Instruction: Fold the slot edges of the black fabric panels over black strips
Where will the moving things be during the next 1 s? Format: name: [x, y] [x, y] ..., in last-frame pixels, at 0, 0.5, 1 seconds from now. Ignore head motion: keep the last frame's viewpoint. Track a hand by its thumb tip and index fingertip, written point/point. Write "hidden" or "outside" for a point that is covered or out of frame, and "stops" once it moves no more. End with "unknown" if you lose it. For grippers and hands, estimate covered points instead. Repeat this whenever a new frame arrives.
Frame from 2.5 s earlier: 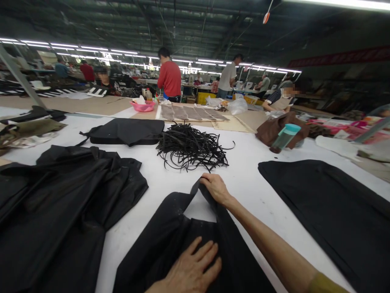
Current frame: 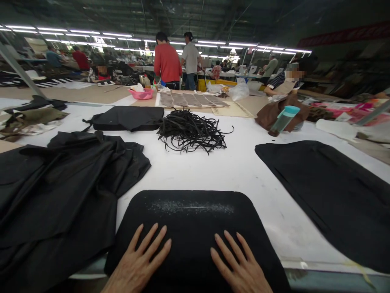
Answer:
black fabric panel with a slot: [191, 240] [194, 240] [189, 225]
left hand: [154, 261]/[171, 244] [144, 274]/[158, 255] [139, 241]/[150, 235]

